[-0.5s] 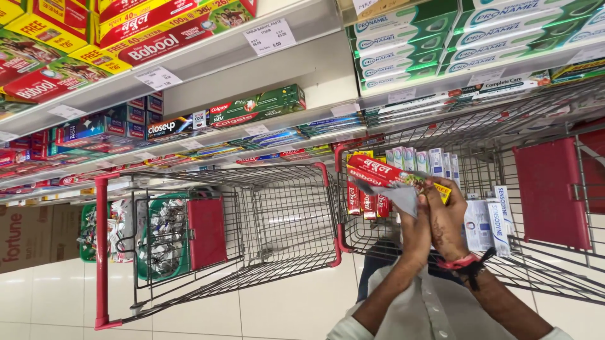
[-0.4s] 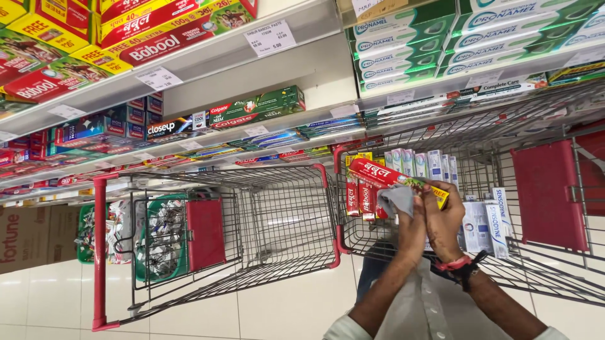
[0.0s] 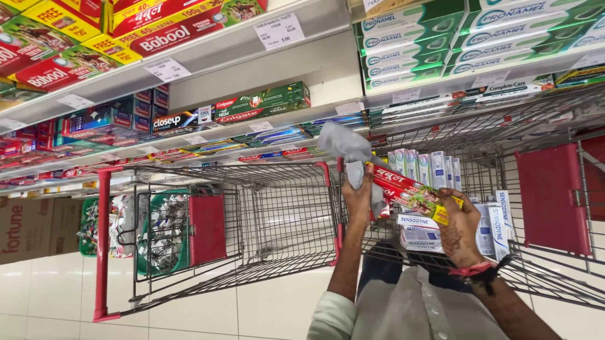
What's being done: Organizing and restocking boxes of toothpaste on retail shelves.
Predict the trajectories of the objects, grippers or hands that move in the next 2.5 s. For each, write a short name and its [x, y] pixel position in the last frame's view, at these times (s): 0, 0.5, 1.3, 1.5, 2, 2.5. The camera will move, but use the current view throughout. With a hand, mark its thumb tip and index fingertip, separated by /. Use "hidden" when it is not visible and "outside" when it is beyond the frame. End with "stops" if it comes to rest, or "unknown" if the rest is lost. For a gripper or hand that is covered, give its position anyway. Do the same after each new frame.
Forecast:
red Babool toothpaste box: [412, 195] [406, 196] [406, 173] [405, 183] [430, 186] [426, 134]
grey cleaning cloth: [352, 157] [379, 207] [414, 215] [393, 205] [390, 224] [390, 224]
left hand: [370, 169]/[366, 167] [345, 181]/[357, 171] [429, 223]/[404, 209] [401, 209]/[380, 196] [388, 204]/[360, 187] [355, 154]/[334, 135]
right hand: [444, 194]/[441, 192] [424, 216]/[430, 196] [433, 191]/[425, 190] [428, 193]/[426, 190] [459, 189]/[456, 184] [533, 114]/[507, 87]

